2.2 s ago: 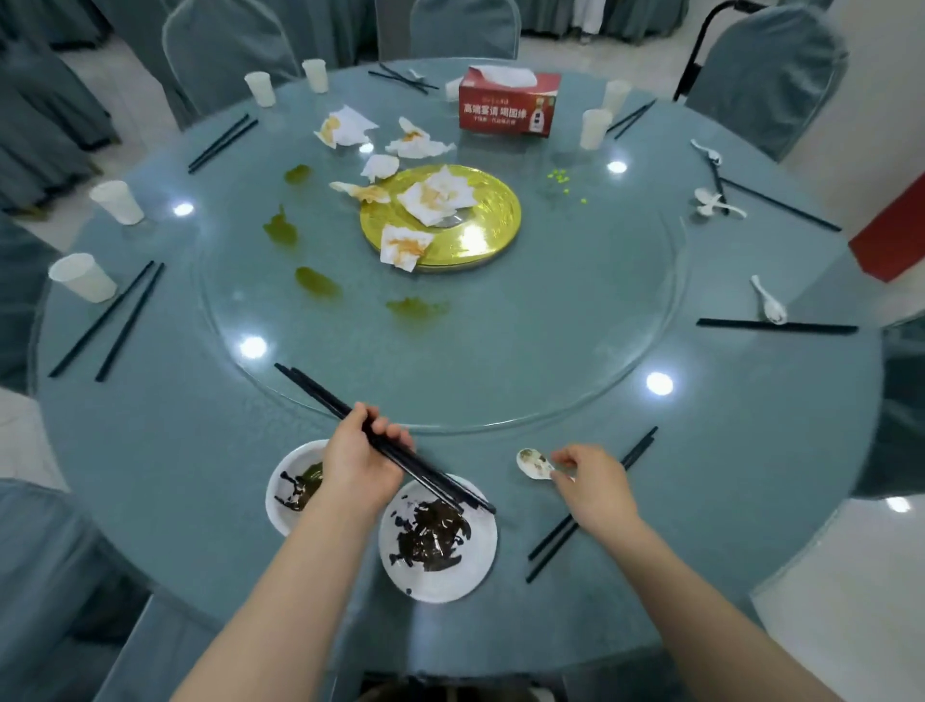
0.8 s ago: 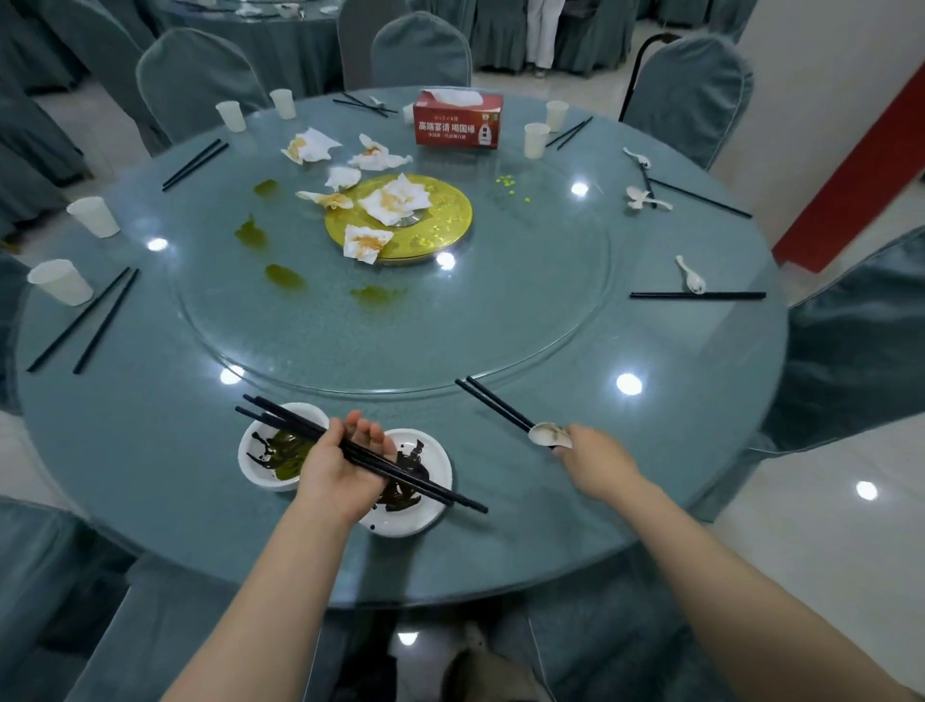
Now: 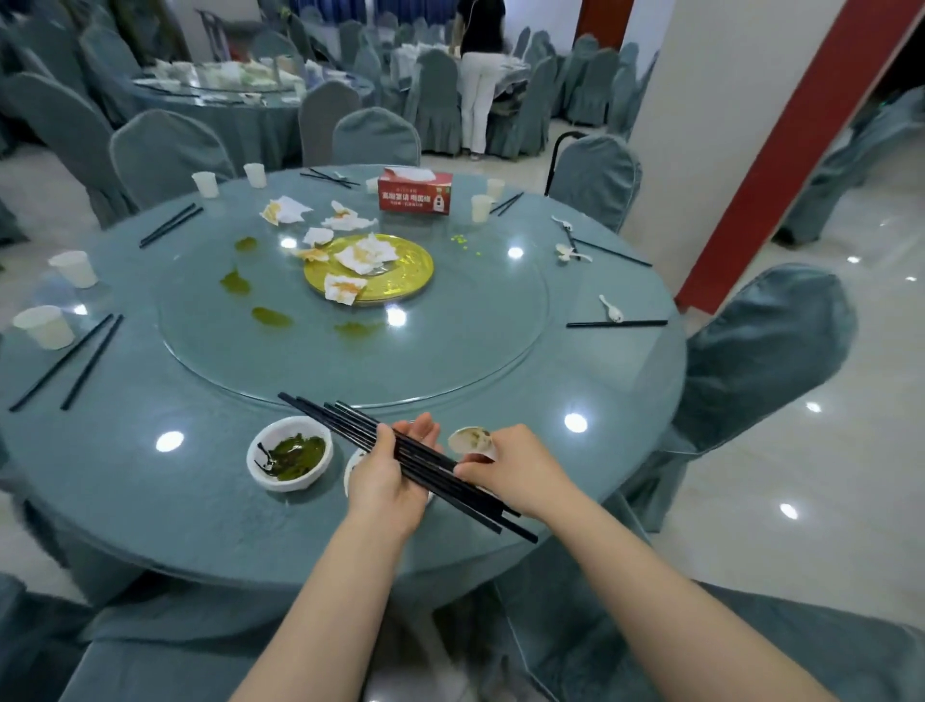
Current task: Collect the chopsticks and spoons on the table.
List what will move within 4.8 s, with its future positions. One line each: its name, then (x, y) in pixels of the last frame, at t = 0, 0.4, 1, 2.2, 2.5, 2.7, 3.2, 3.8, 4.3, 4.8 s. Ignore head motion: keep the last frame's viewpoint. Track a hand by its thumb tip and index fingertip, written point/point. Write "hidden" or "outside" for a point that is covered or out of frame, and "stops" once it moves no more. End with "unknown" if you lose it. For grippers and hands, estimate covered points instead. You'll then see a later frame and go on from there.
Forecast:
bundle of black chopsticks: (408, 462) (616, 450) outside (841, 382) (773, 379) (730, 365) (677, 356) (656, 363) (654, 371) (653, 350)
white ceramic spoon: (473, 443) (793, 473) outside (887, 314) (787, 311) (739, 310) (652, 312) (637, 331) (665, 322) (662, 321)
pair of black chopsticks: (617, 323) (617, 323) (617, 323) (617, 323) (617, 323) (617, 323) (616, 323) (601, 341) (623, 348) hidden
left hand: (387, 426)/(411, 427) (584, 415)/(618, 415) (907, 467)/outside (802, 358)/(838, 362) (741, 364)/(765, 361) (702, 351)/(720, 342) (655, 344)/(656, 330) (632, 353)/(633, 341) (633, 359)/(631, 345) (625, 343)/(641, 335)
right hand: (456, 467)/(479, 481) (758, 476)/(780, 522) outside (897, 330)/(889, 338) (796, 323)/(800, 333) (746, 322)/(759, 327) (669, 318)/(663, 322) (645, 337)/(644, 336) (674, 331)/(682, 326) (672, 330)/(683, 322)

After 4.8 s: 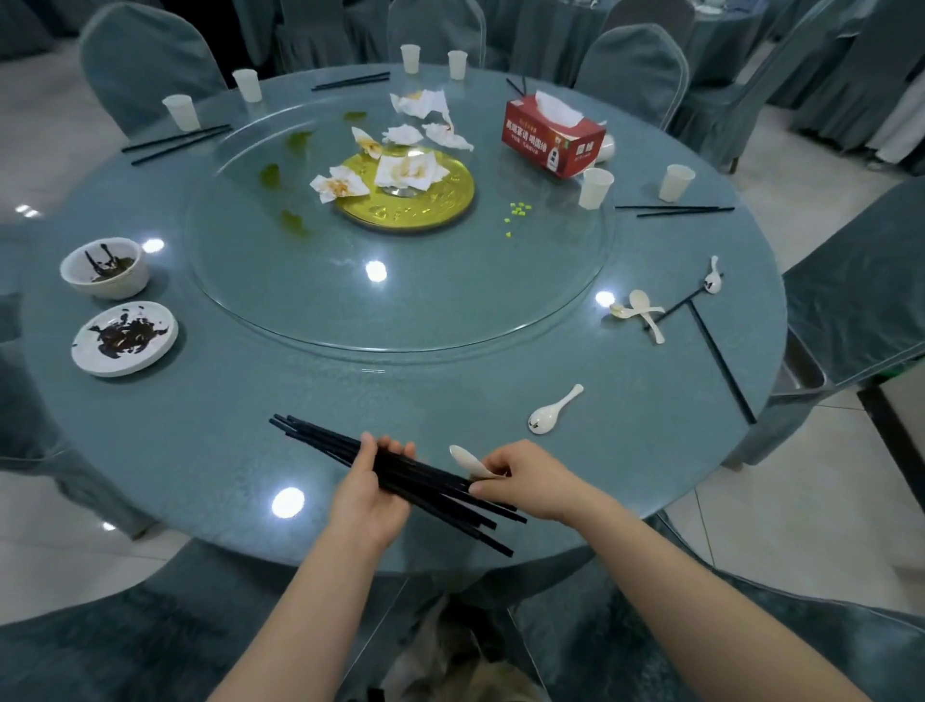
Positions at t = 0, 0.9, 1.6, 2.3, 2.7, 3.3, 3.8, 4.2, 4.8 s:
bundle of black chopsticks: (397, 475) (379, 468) (391, 506) (743, 620) outside outside outside (832, 394) (738, 339)
white ceramic spoon: (471, 462) (542, 412) (598, 466) outside outside outside outside (836, 285) (715, 260)
left hand: (371, 430)/(391, 441) (336, 432)/(364, 431) (373, 450)/(383, 462) (727, 530)/(741, 553) outside outside (875, 378)/outside (790, 371)/(832, 383) (698, 326)/(732, 328)
right hand: (470, 487)/(500, 496) (581, 428)/(546, 405) (614, 481)/(575, 465) outside outside outside outside (851, 284)/(833, 289) (735, 274)/(714, 254)

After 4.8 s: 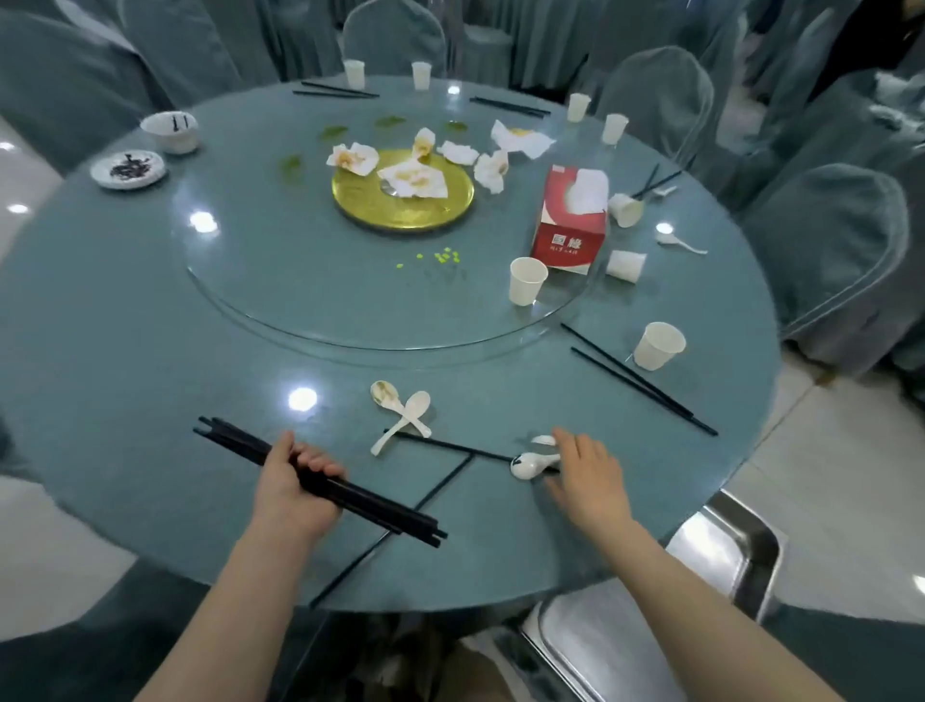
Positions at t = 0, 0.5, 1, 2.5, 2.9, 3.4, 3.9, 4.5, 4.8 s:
bundle of black chopsticks: (321, 482) (324, 502) (250, 502) (194, 462) (177, 470) (175, 469) (216, 467) (248, 531) (260, 552)
white ceramic spoon: (545, 440) (515, 450) (448, 390) (426, 400) (397, 383) (387, 394) (391, 399) (420, 485) (430, 509)
white ceramic spoon: (533, 465) (514, 454) hidden hidden hidden hidden hidden hidden hidden
white ceramic spoon: (406, 417) (406, 417) (406, 417) (417, 446) (404, 422) hidden hidden hidden hidden
left hand: (294, 427)/(297, 453) (279, 451)/(296, 474) (201, 457)/(214, 479) (164, 421)/(161, 438) (144, 429)/(140, 445) (144, 431)/(140, 444) (181, 428)/(183, 443) (207, 488)/(217, 507) (214, 508)/(228, 528)
right hand: (550, 474)/(556, 434) (529, 479)/(527, 445) (458, 394)/(457, 392) (418, 415)/(433, 417) (404, 389)/(401, 395) (396, 393)/(398, 393) (401, 406)/(390, 392) (440, 476)/(424, 469) (448, 499)/(435, 490)

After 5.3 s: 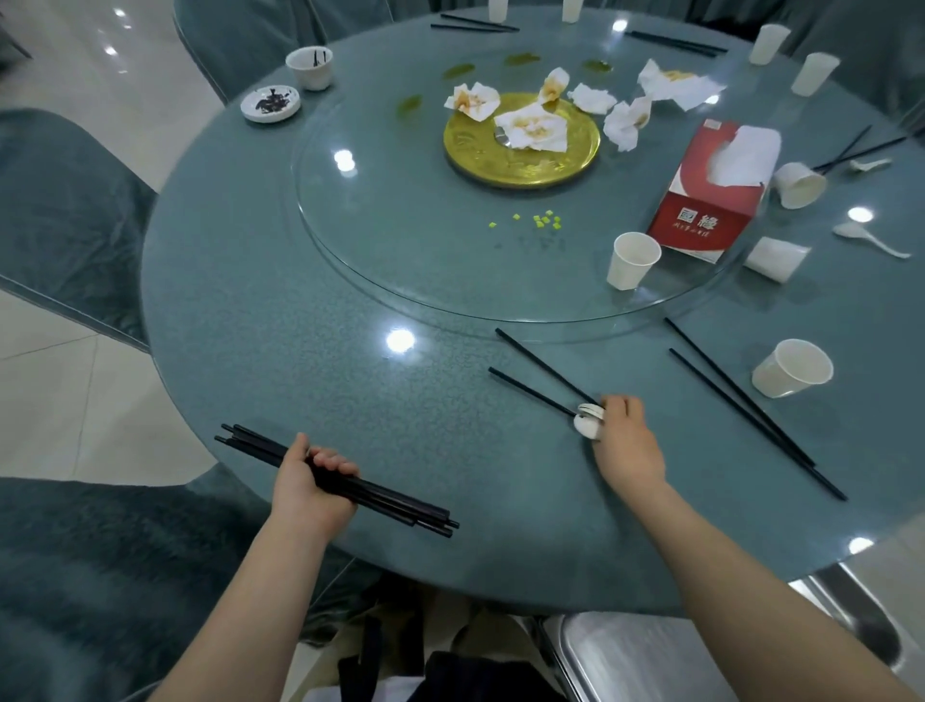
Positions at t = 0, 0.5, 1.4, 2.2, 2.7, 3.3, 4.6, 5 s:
bundle of black chopsticks: (337, 482) (371, 459) (431, 407) (460, 373) (544, 360) (556, 384) (538, 652) outside
white ceramic spoon: (588, 420) (592, 435) (488, 405) (543, 406) (754, 442) (760, 450) outside outside
single black chopstick: (564, 408) (565, 416) (455, 402) hidden hidden hidden hidden hidden
single black chopstick: (571, 385) (570, 398) (400, 359) hidden hidden hidden hidden hidden
pair of black chopsticks: (750, 410) (750, 410) (750, 410) (750, 410) (740, 406) (705, 407) (579, 561) hidden
left hand: (307, 429)/(314, 453) (355, 408)/(358, 420) (431, 353)/(455, 359) (462, 327)/(471, 333) (541, 321)/(556, 325) (554, 330)/(549, 355) (544, 544)/(572, 580) outside
right hand: (610, 435)/(606, 411) (600, 443)/(603, 439) (473, 418)/(485, 430) (521, 416)/(530, 430) (757, 456)/(752, 440) (778, 461)/(776, 462) outside outside

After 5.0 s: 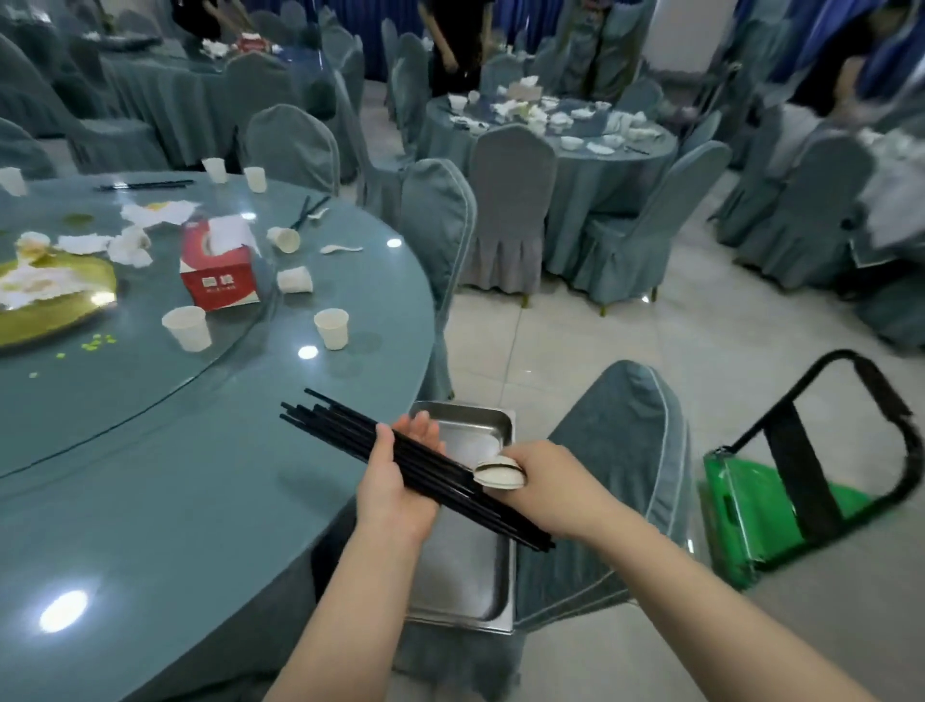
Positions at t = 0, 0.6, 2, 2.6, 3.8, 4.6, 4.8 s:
bundle of black chopsticks: (416, 472) (715, 385) (580, 270) (481, 251) (370, 259) (314, 226) (311, 224)
white ceramic spoon: (500, 473) (883, 389) (618, 220) (505, 197) (318, 254) (325, 208) (315, 214)
left hand: (388, 423)/(413, 419) (679, 346)/(708, 352) (553, 260)/(572, 261) (456, 245)/(476, 243) (339, 262)/(356, 253) (280, 221)/(297, 218) (277, 221)/(295, 216)
right hand: (484, 483)/(498, 489) (851, 381)/(849, 394) (619, 226)/(614, 224) (506, 195)/(509, 204) (330, 257)/(319, 251) (329, 209)/(329, 206) (318, 212)/(317, 214)

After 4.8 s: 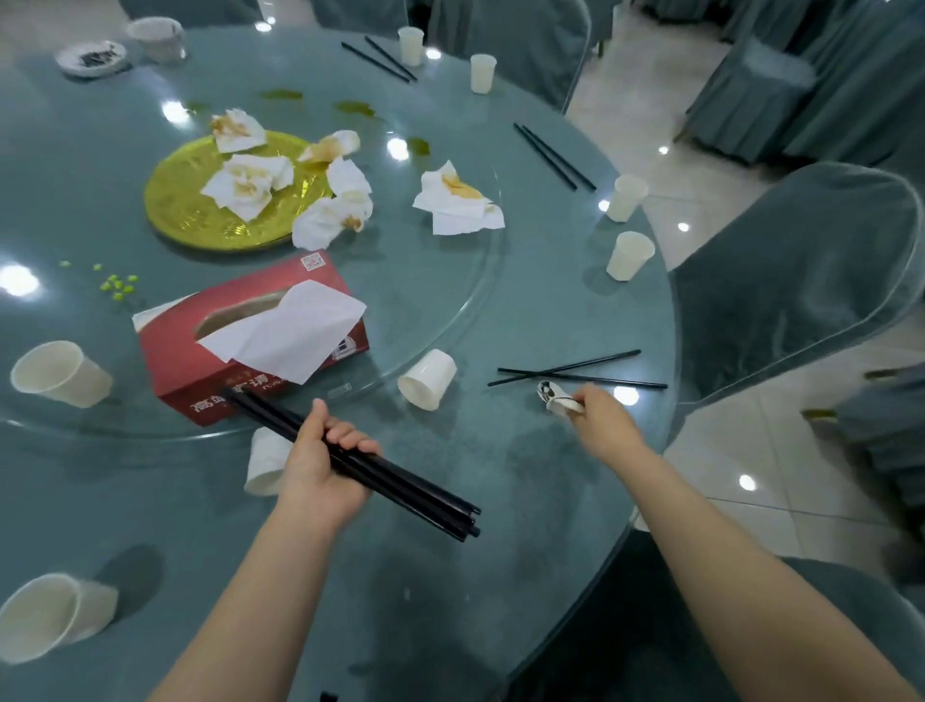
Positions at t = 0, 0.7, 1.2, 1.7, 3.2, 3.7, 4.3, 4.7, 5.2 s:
bundle of black chopsticks: (351, 462) (363, 470) (339, 509) (334, 644) (678, 626) (718, 594) (811, 571) (847, 512) outside
white ceramic spoon: (565, 405) (540, 410) (507, 442) (541, 526) (776, 439) (616, 368) (675, 379) (918, 403) outside
pair of black chopsticks: (575, 372) (575, 372) (575, 372) (575, 372) (575, 372) (567, 373) (627, 391) (860, 443) hidden
left hand: (325, 394)/(327, 429) (327, 405)/(337, 436) (304, 443)/(315, 477) (293, 562)/(301, 619) (619, 584)/(665, 627) (660, 593)/(713, 607) (760, 584)/(808, 584) (798, 508)/(820, 479) (897, 319)/(920, 332)
right hand: (570, 408)/(573, 407) (563, 410)/(559, 396) (533, 442)/(518, 430) (556, 533)/(545, 499) (796, 443)/(781, 422) (626, 387)/(617, 361) (675, 394)/(696, 385) (915, 433)/outside outside

